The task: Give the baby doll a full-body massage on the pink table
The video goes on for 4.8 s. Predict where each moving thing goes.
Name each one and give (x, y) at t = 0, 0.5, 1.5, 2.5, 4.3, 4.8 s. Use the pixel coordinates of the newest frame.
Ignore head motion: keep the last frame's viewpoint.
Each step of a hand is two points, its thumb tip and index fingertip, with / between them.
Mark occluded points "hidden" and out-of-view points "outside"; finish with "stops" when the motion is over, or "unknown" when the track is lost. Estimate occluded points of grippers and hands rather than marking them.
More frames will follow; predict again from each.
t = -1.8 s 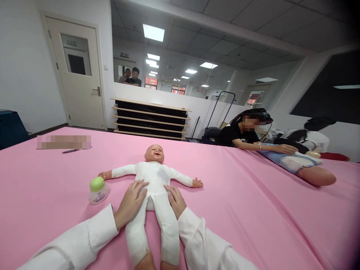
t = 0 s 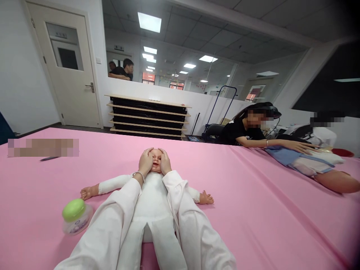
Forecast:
left hand: (150, 153)/(154, 148) (154, 153)/(155, 148) (154, 154)/(155, 148) (150, 153)/(154, 148) (151, 156)/(148, 148) (156, 168)/(148, 152)
right hand: (162, 154)/(158, 149) (159, 154)/(158, 149) (159, 155)/(158, 149) (162, 155)/(158, 149) (161, 153)/(163, 149) (156, 166)/(164, 156)

